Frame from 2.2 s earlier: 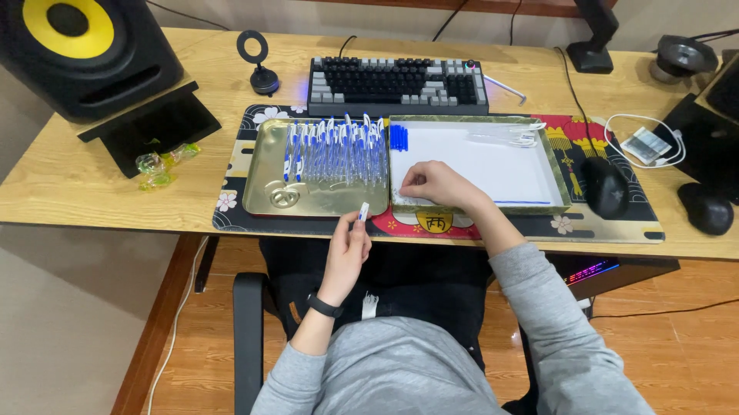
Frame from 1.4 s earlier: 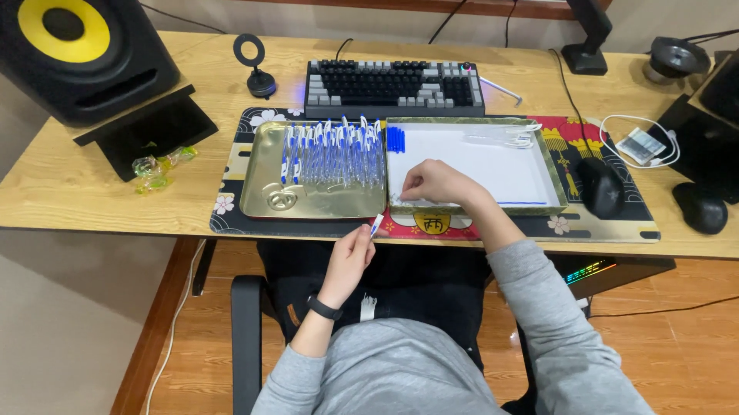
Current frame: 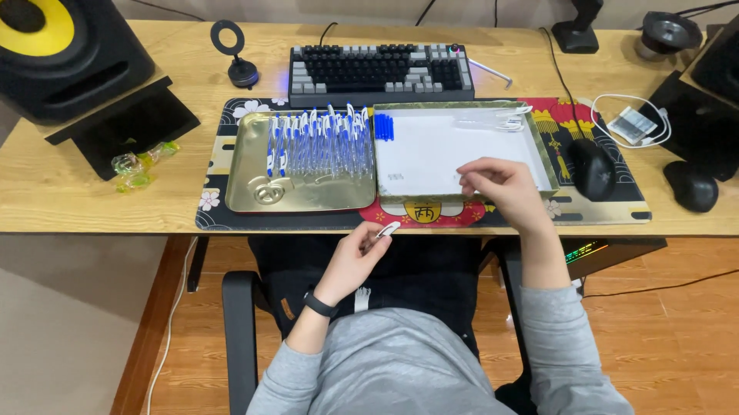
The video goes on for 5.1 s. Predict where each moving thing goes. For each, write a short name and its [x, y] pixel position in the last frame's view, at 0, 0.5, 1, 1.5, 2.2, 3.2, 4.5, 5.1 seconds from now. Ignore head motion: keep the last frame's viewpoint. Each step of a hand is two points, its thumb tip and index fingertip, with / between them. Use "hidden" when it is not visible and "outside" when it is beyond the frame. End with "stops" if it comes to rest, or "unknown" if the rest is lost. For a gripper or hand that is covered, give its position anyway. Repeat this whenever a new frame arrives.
pen barrel with white and blue grip: [385, 232] [389, 235] [388, 232] [387, 233] [385, 227] [389, 229] [373, 218] [376, 218]
left hand: [386, 241]/[387, 236] [388, 245]/[387, 236] [388, 243]/[387, 233] [388, 245]/[386, 235] [384, 239]/[383, 230] [383, 238]/[387, 227] [372, 229]/[373, 217] [376, 232]/[377, 220]
right hand: [467, 178]/[459, 171] [407, 233]/[397, 224] [395, 170]/[392, 170] [391, 177]/[386, 177] [403, 171]/[398, 170] [400, 215]/[396, 210] [473, 189]/[475, 184] [487, 182]/[488, 182]

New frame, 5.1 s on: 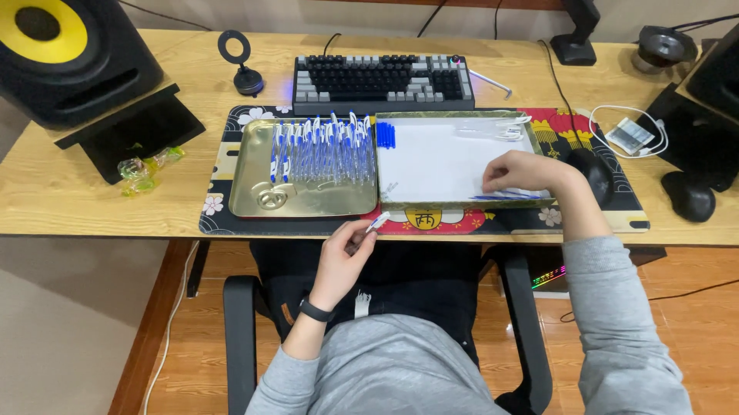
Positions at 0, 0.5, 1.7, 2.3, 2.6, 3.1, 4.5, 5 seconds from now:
pen barrel with white and blue grip: [375, 224] [374, 231] [384, 238] [379, 243] [379, 243] [380, 244] [372, 237] [369, 238]
thin blue ink refill: [510, 194] [492, 199] [464, 196] [427, 212] [432, 211] [421, 217] hidden hidden
left hand: [375, 237]/[376, 225] [378, 239]/[375, 231] [385, 246]/[392, 224] [389, 246]/[396, 231] [388, 246]/[395, 232] [388, 246]/[395, 232] [380, 242]/[381, 230] [378, 240]/[379, 229]
right hand: [485, 189]/[486, 189] [474, 168]/[462, 163] [446, 219]/[500, 160] [417, 228]/[460, 179] [423, 223]/[465, 181] [415, 225]/[452, 184] [425, 194]/[423, 187] [403, 162]/[387, 150]

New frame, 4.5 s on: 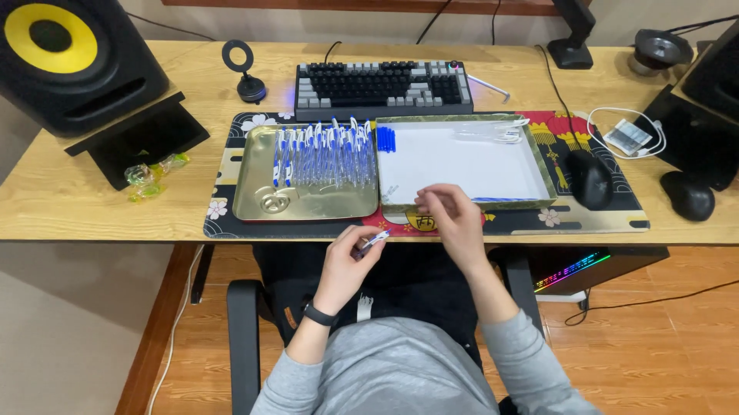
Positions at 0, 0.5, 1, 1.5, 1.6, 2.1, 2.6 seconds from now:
short blue pen plunger: hidden hidden [406, 141] [417, 140] [413, 138] [417, 140] [451, 144]
right hand: [426, 196]/[424, 190] [404, 166]/[388, 155] [417, 155]/[410, 151] [416, 157]/[416, 156] [413, 154]/[414, 153] [425, 148]/[426, 141] [451, 158]/[454, 153]

